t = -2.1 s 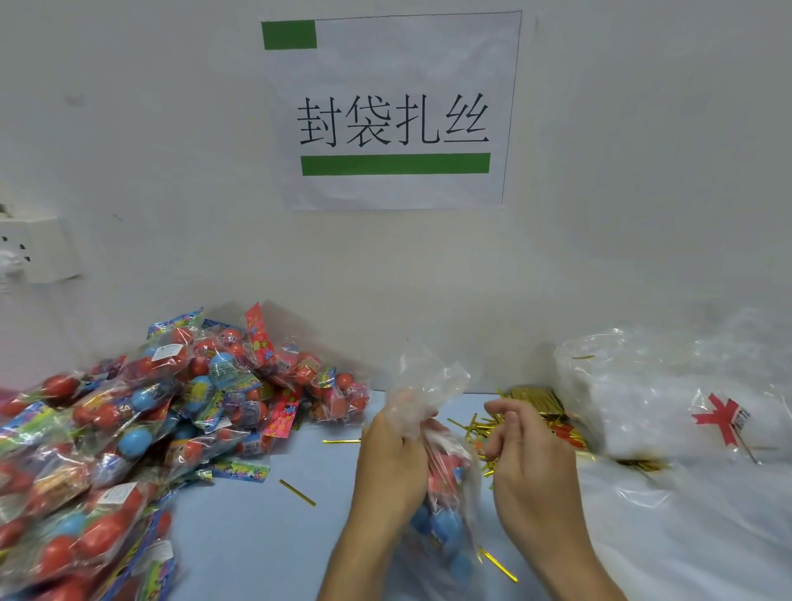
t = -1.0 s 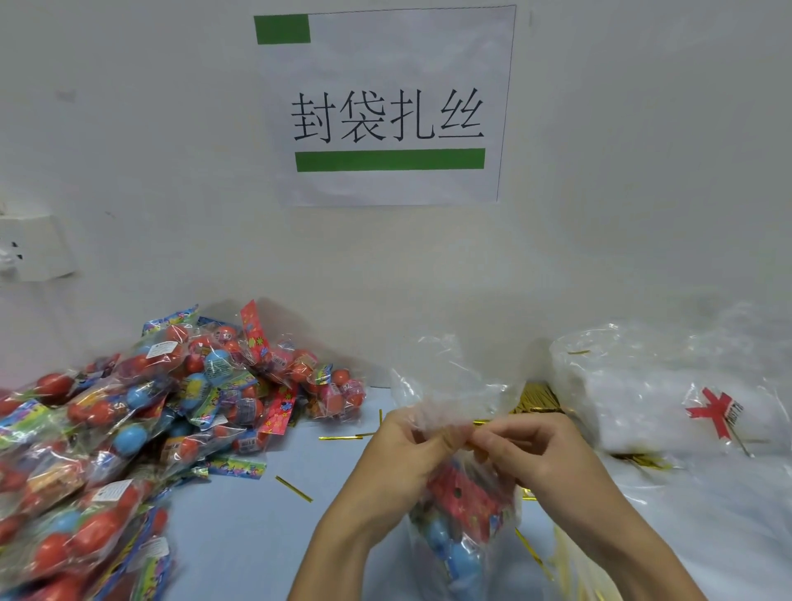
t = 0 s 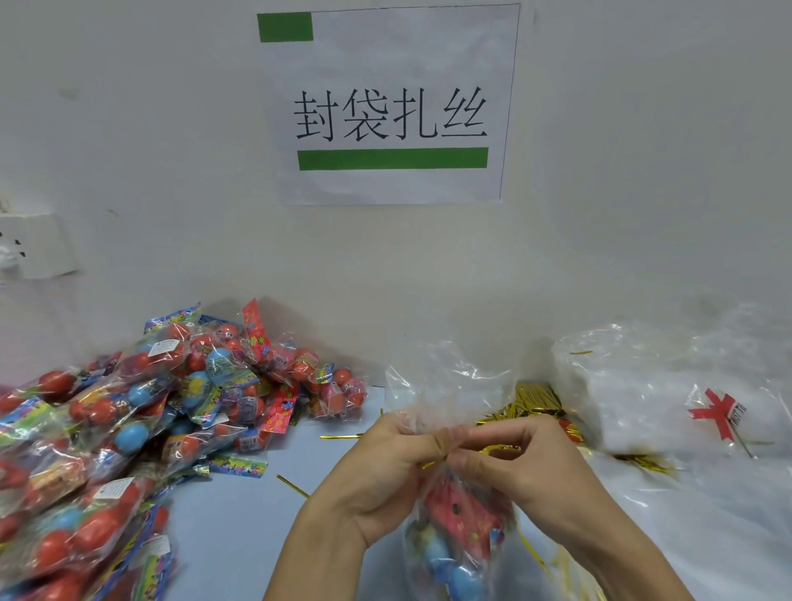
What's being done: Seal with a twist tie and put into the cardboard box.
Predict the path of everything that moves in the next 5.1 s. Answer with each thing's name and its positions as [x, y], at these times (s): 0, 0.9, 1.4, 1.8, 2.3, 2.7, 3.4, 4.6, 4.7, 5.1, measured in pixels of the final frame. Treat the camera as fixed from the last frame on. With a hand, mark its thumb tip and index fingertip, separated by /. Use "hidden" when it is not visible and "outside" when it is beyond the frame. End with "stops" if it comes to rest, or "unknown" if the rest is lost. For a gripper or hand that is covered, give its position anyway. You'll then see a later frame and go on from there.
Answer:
clear bag of red and blue toy packets: [459, 518] [483, 509] [490, 517] [492, 519] [488, 521] [487, 521] [485, 512] stops
gold twist tie: [443, 451] hidden hidden [472, 438] [468, 444] [481, 437] [484, 425] [474, 426] [470, 423] [468, 419]
left hand: [468, 428]/[483, 428] [473, 419]/[476, 423] [474, 422]/[486, 426] [470, 414]/[476, 421] [460, 409]/[471, 417] [477, 455]/[483, 444] [478, 451]/[477, 435] [475, 419]/[478, 422] [468, 416]/[471, 419] [467, 411]/[466, 415]
right hand: [442, 458]/[437, 443] [469, 429]/[465, 438] [470, 437]/[471, 432] [476, 440]/[477, 437] [475, 444]/[486, 460] [486, 448]/[485, 464] [488, 438]/[461, 423] [477, 438]/[471, 418] [471, 427]/[468, 417] [468, 416]/[459, 431]

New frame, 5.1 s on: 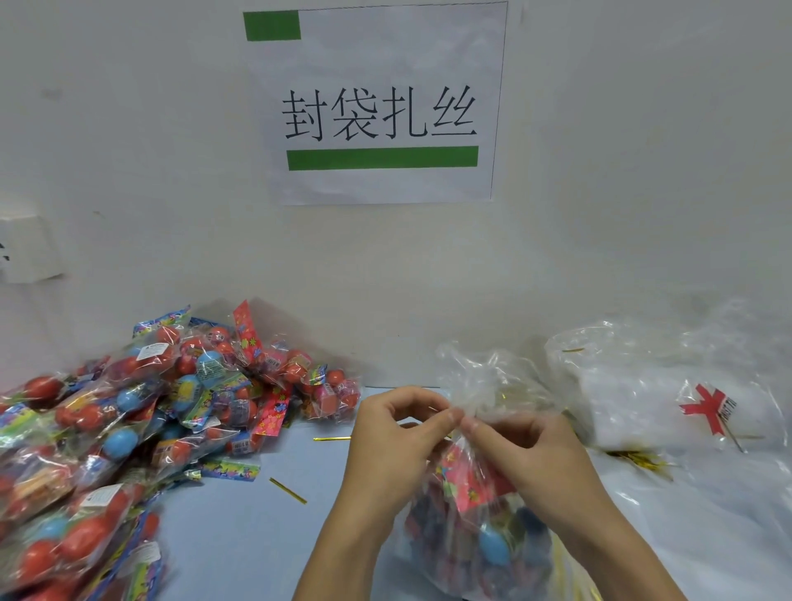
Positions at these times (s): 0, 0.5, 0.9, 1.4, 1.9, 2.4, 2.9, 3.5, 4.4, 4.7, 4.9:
clear bag of red and blue toy packets: [476, 511] [472, 507] [473, 506] [475, 514] [479, 515] [484, 513] [493, 511] [490, 505] [475, 516] [497, 591] outside
gold twist tie: [460, 419] [474, 422] [478, 418] [478, 422] [467, 431] [465, 429] [480, 426] [484, 423] hidden hidden hidden
left hand: [459, 411]/[459, 415] [446, 407]/[446, 407] [453, 418]/[458, 414] [468, 415]/[470, 415] [473, 426]/[471, 419] [458, 412]/[477, 424] [471, 423]/[488, 416] [476, 423]/[481, 426] [414, 416]/[428, 429] [472, 497]/[459, 476] [595, 534]/[563, 484]
right hand: [460, 416]/[451, 430] [472, 420]/[479, 469] [473, 415]/[457, 433] [469, 429]/[457, 455] [477, 437]/[458, 431] [476, 423]/[467, 435] [477, 411]/[474, 434] [481, 414]/[475, 429] [487, 413]/[492, 455] [496, 514]/[494, 502] [632, 587]/[641, 566]

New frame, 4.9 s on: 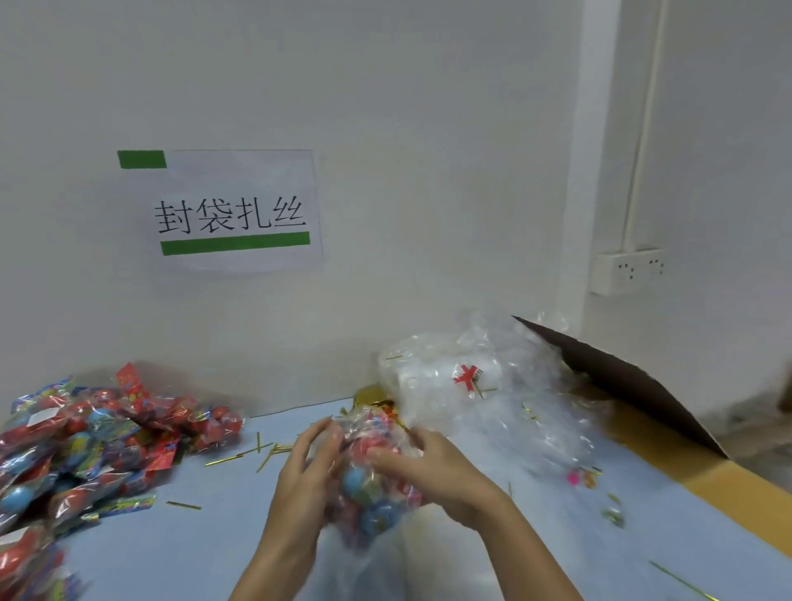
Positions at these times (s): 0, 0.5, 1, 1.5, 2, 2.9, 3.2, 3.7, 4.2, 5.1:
clear bag of red and blue toy packets: [371, 477] [672, 300] hidden hidden hidden hidden hidden hidden hidden hidden
clear plastic bag: hidden [464, 511] [464, 511] [446, 520] [363, 484] [282, 539] [278, 544] [305, 517] [299, 505] [318, 504]
left hand: [342, 429]/[342, 419] [292, 462]/[299, 450] [281, 498]/[290, 497] [278, 510]/[295, 504] [243, 462]/[282, 480] [227, 527]/[225, 511] [226, 520]/[227, 527] [219, 532]/[200, 544] [185, 541]/[194, 529] [178, 484]/[193, 470]
right hand: [363, 450]/[374, 444] [576, 301]/[570, 303] [447, 431]/[441, 416] [413, 482]/[405, 466] [338, 478]/[302, 480] [280, 524]/[284, 504] [285, 523]/[286, 509] [335, 474]/[324, 479] [314, 435]/[304, 423] [203, 420]/[195, 422]

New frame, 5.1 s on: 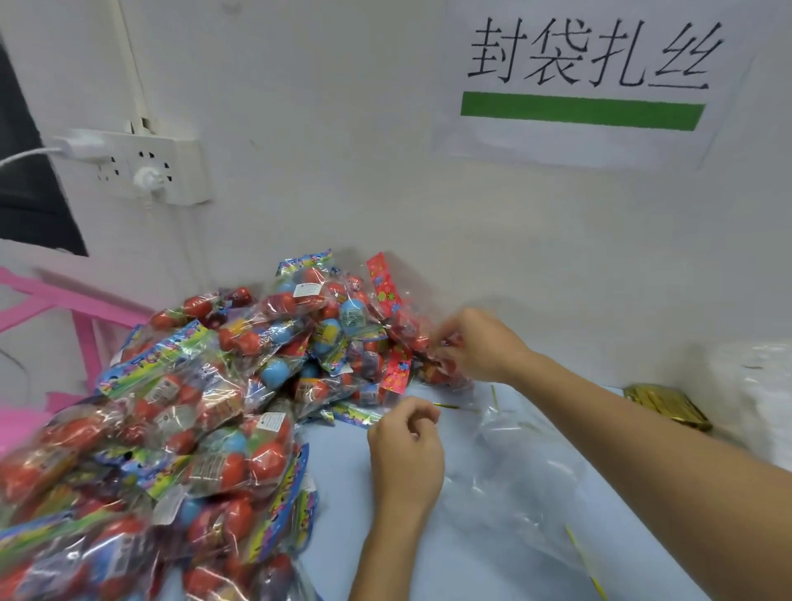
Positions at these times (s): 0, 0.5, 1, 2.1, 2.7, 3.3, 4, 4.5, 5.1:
clear plastic bag: [514, 483] [514, 483] [514, 483] [514, 483] [514, 483] [524, 493] [522, 454] [518, 433] [526, 437]
packet of red toy eggs: [433, 353] [462, 371] [415, 394] [419, 367] [601, 394] [546, 448] [639, 445] outside [671, 573]
packet of red toy eggs: hidden hidden [449, 354] [460, 344] [636, 383] [579, 447] [672, 460] outside outside
left hand: [415, 424]/[441, 419] [441, 371]/[405, 361] [372, 365]/[391, 370] [421, 367]/[404, 336] [521, 354]/[535, 326] [500, 475]/[523, 450] [507, 416]/[517, 424] [492, 389]/[503, 394] [518, 413]/[524, 413]
right hand: [442, 350]/[432, 348] [470, 309]/[468, 323] [440, 384]/[454, 361] [520, 337]/[489, 337] [603, 385]/[598, 346] [551, 472]/[579, 379] [644, 454]/[652, 402] outside/[606, 541] [670, 579]/[664, 539]

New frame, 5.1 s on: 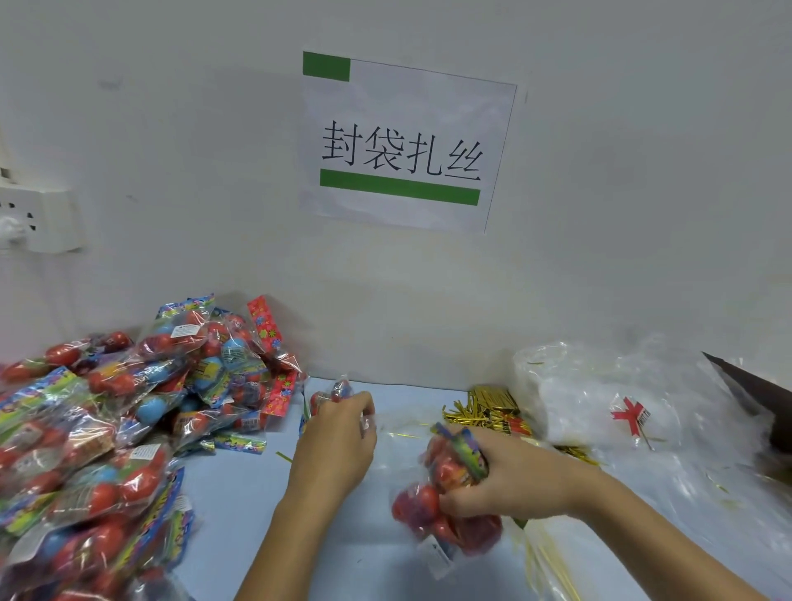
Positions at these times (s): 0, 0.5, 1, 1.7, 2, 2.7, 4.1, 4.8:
clear plastic bag: [402, 444] [424, 446] [436, 475] [445, 456] [442, 464] [432, 478] [474, 434] [466, 476]
packet of red toy eggs: [443, 498] [462, 485] [448, 479] [470, 446] [471, 446] [457, 464] [483, 432] [459, 445]
packet of red toy eggs: [470, 518] [486, 505] [473, 491] [491, 451] [490, 452] [467, 466] [492, 437] [469, 449]
left hand: [366, 414]/[371, 414] [396, 430]/[381, 428] [403, 436]/[403, 444] [427, 440]/[421, 443] [435, 456]/[429, 457] [434, 413]/[405, 420] [466, 430]/[445, 469] [460, 444]/[464, 417]
right hand: [439, 500]/[444, 479] [460, 495]/[458, 455] [443, 467]/[446, 471] [466, 425]/[465, 431] [467, 434]/[463, 440] [424, 472]/[444, 443] [463, 440]/[485, 420] [441, 446]/[451, 423]

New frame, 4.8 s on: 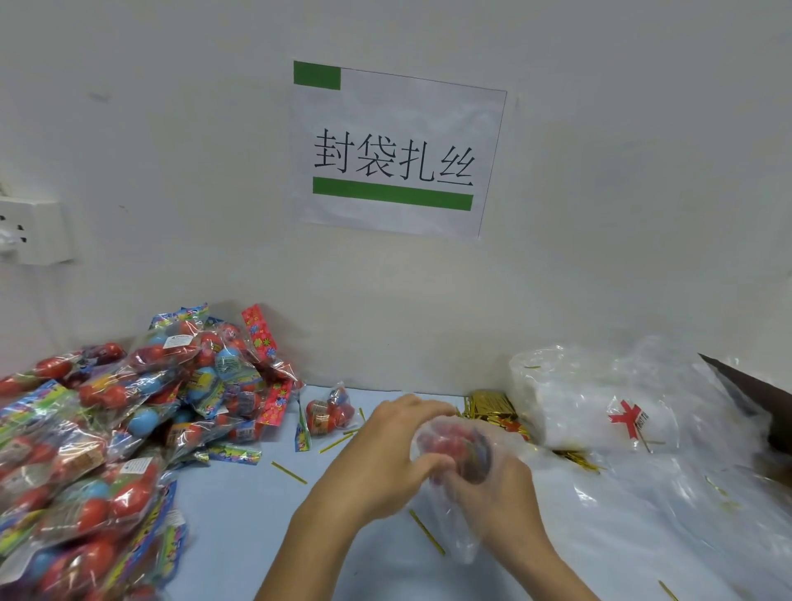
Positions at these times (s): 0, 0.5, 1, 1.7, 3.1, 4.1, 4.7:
clear plastic bag: [464, 483] [464, 472] [462, 461] [460, 494] [394, 407] [411, 460] [408, 572]
packet of red toy eggs: [455, 452] [460, 446] [464, 439] [443, 484] [378, 449] [413, 492] [407, 528]
packet of red toy eggs: [465, 456] hidden hidden hidden [384, 455] [417, 501] [412, 543]
left hand: [456, 451]/[460, 424] [466, 450]/[491, 442] [444, 435]/[451, 427] [464, 451]/[434, 432] [321, 291]/[332, 303] [352, 385]/[352, 400] [244, 394]/[242, 392]
right hand: [438, 453]/[447, 431] [454, 456]/[431, 458] [430, 450]/[444, 427] [458, 465]/[457, 483] [475, 351]/[499, 373] [469, 392]/[473, 408] [425, 444]/[418, 451]

